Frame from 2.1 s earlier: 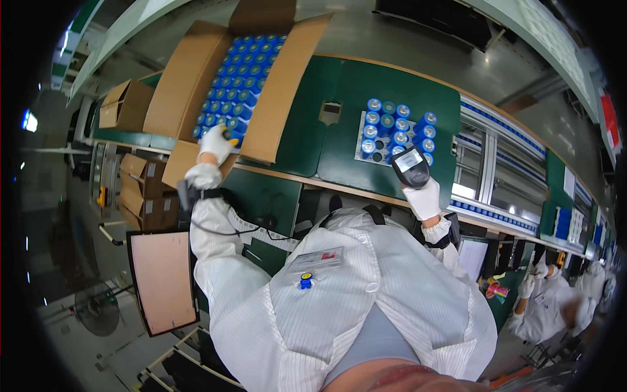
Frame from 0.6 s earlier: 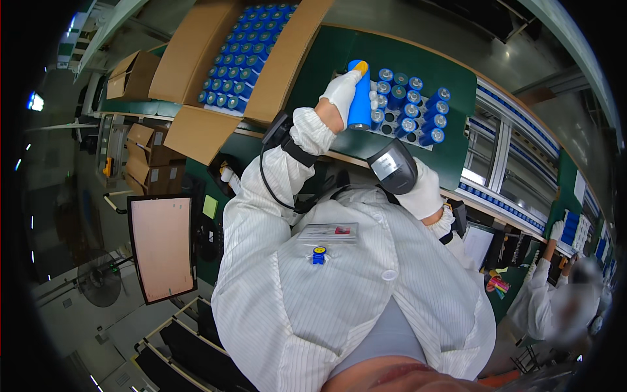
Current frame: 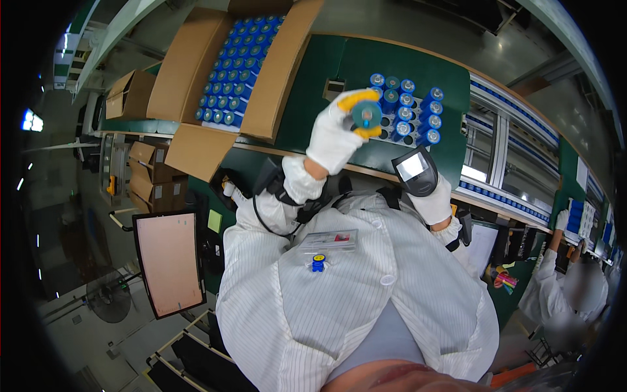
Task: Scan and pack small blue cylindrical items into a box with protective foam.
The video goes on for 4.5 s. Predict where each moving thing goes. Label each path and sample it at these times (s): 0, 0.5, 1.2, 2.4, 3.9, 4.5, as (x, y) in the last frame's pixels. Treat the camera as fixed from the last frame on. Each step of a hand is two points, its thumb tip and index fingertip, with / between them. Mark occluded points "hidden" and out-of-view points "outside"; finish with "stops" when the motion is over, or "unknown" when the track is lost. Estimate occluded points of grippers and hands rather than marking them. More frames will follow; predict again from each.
black handheld barcode scanner: (415, 171) (434, 165) (441, 168) (422, 141) (418, 145) (428, 160)
blue cylindrical battery cell: (366, 115) (381, 141) (385, 112) stops
blue cylindrical battery cell: hidden hidden hidden (247, 77) (274, 74) (332, 92)
left hand: (375, 133)/(373, 95) (385, 147)/(386, 124) (379, 114)/(376, 105) (255, 82)/(243, 72) (256, 52)/(275, 55) (322, 65)/(341, 73)
right hand: (407, 183)/(415, 169) (421, 177)/(430, 169) (429, 178)/(437, 174) (412, 157)/(420, 150) (406, 160)/(413, 153) (417, 174)/(424, 169)

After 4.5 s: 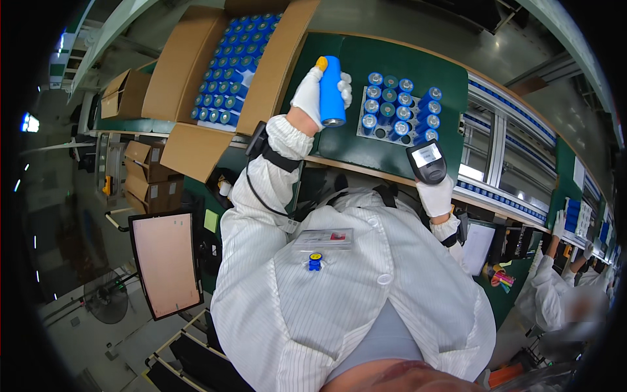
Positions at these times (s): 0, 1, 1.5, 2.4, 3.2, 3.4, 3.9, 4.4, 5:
black handheld barcode scanner: (427, 162) (419, 166) (403, 171) (424, 167) (410, 157) (409, 154) (448, 146) (451, 151) (454, 145)
blue cylindrical battery cell: (331, 91) (345, 97) (351, 108) (385, 138) (382, 125) stops
left hand: (321, 64)/(340, 72) (330, 73)/(353, 75) (343, 85)/(361, 90) (385, 150)/(390, 125) (379, 134)/(374, 113) (377, 135)/(371, 115) (224, 82)/(216, 79) (244, 94)/(232, 85) (214, 65)/(229, 65)
right hand: (416, 176)/(424, 170) (409, 180)/(417, 173) (391, 190)/(396, 180) (411, 181)/(417, 175) (406, 170)/(415, 160) (405, 166)/(415, 158) (430, 157)/(433, 154) (433, 158)/(435, 158) (439, 155)/(440, 157)

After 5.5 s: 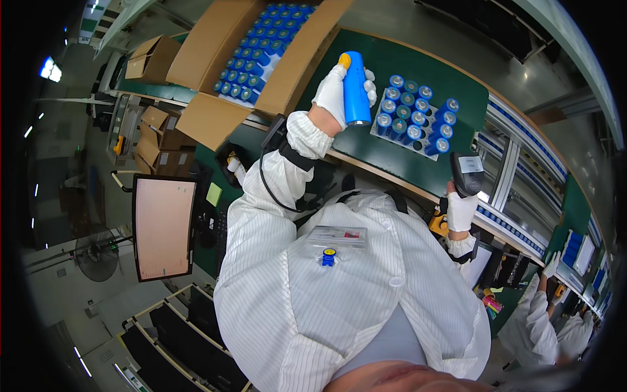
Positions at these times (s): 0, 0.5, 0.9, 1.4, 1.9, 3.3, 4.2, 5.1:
black handheld barcode scanner: (467, 172) (438, 196) (428, 194) (450, 194) (456, 190) (455, 180) (443, 167) (458, 187)
blue cylindrical battery cell: (355, 89) (401, 119) (413, 121) (444, 101) (444, 92) (440, 100) stops
blue cylindrical battery cell: hidden hidden hidden hidden hidden hidden (239, 76) (399, 107)
left hand: (341, 61)/(364, 67) (391, 88)/(407, 96) (410, 93)/(419, 104) (444, 116)/(444, 96) (444, 101)/(445, 86) (327, 62)/(316, 45) (225, 67)/(227, 70) (403, 82)/(412, 88)
right hand: (448, 183)/(454, 177) (430, 207)/(441, 191) (425, 203)/(433, 195) (437, 201)/(449, 193) (441, 196)/(452, 195) (441, 187)/(452, 180) (430, 177)/(437, 173) (442, 195)/(450, 194)

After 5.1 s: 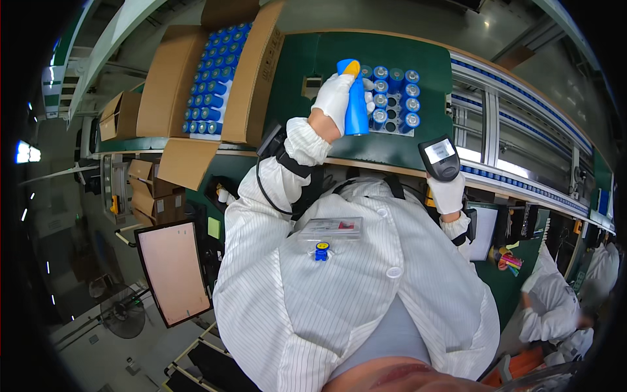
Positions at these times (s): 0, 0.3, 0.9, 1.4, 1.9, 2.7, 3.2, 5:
black handheld barcode scanner: (440, 158) (439, 157) (435, 154) (392, 159) (413, 159) (428, 158) (427, 155) (410, 137)
blue cylindrical battery cell: (354, 97) (361, 98) (376, 124) (348, 99) (384, 83) (393, 92) stops
left hand: (349, 71)/(361, 74) (363, 73)/(366, 64) (385, 159)/(374, 126) (340, 76)/(349, 82) (390, 78)/(384, 66) (385, 97)/(383, 86) (389, 96)/(382, 87) (170, 123)/(182, 115)
right hand: (426, 170)/(434, 166) (427, 170)/(434, 166) (424, 168)/(433, 161) (388, 172)/(395, 157) (404, 172)/(412, 161) (415, 172)/(425, 164) (416, 170)/(425, 162) (402, 153)/(409, 146)

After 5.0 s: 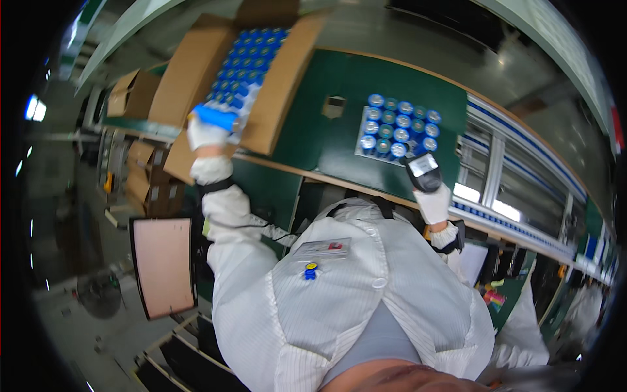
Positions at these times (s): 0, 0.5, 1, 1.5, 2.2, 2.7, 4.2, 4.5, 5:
black handheld barcode scanner: (423, 171) (424, 174) (433, 182) (395, 191) (440, 189) (445, 194) (447, 174) (444, 161) (442, 173)
blue cylindrical battery cell: (215, 118) (335, 116) (365, 124) (370, 130) (408, 153) (413, 143) stops
left hand: (196, 109)/(209, 104) (318, 88)/(345, 92) (360, 99)/(374, 106) (372, 107)/(380, 114) (404, 181)/(411, 165) (419, 157)/(422, 135) (273, 90)/(260, 84) (240, 94)/(229, 87) (251, 88)/(241, 82)
right hand: (413, 185)/(420, 180) (414, 190)/(421, 183) (422, 195)/(429, 190) (396, 203)/(403, 190) (427, 199)/(436, 193) (431, 204)/(441, 200) (433, 184)/(440, 177) (428, 169)/(436, 161) (425, 180)/(435, 175)

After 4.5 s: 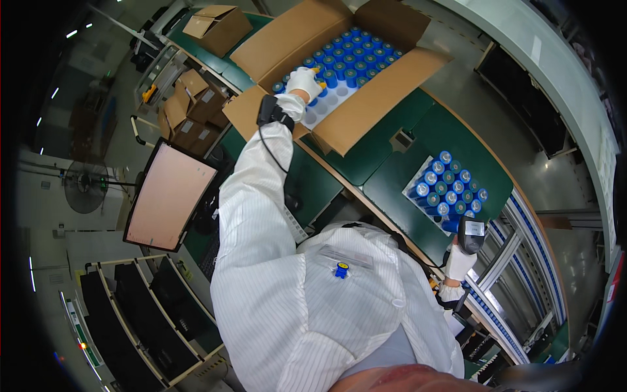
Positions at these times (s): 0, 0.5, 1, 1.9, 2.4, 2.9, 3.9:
black handheld barcode scanner: (471, 234) (466, 244) (463, 243) (457, 262) (452, 256) (422, 246) (452, 267)
blue cylindrical battery cell: hidden (318, 75) (324, 68) (439, 211) (428, 205) (413, 180) (446, 224)
left hand: (323, 84)/(315, 72) (332, 84)/(325, 73) (306, 50)/(323, 52) (440, 216)/(456, 196) (430, 210)/(432, 188) (420, 162)/(422, 171) (442, 232)/(454, 219)
right hand: (456, 235)/(465, 231) (449, 243)/(459, 243) (447, 245)/(457, 241) (441, 266)/(450, 264) (437, 263)/(447, 257) (415, 256)/(424, 250) (437, 273)/(446, 272)

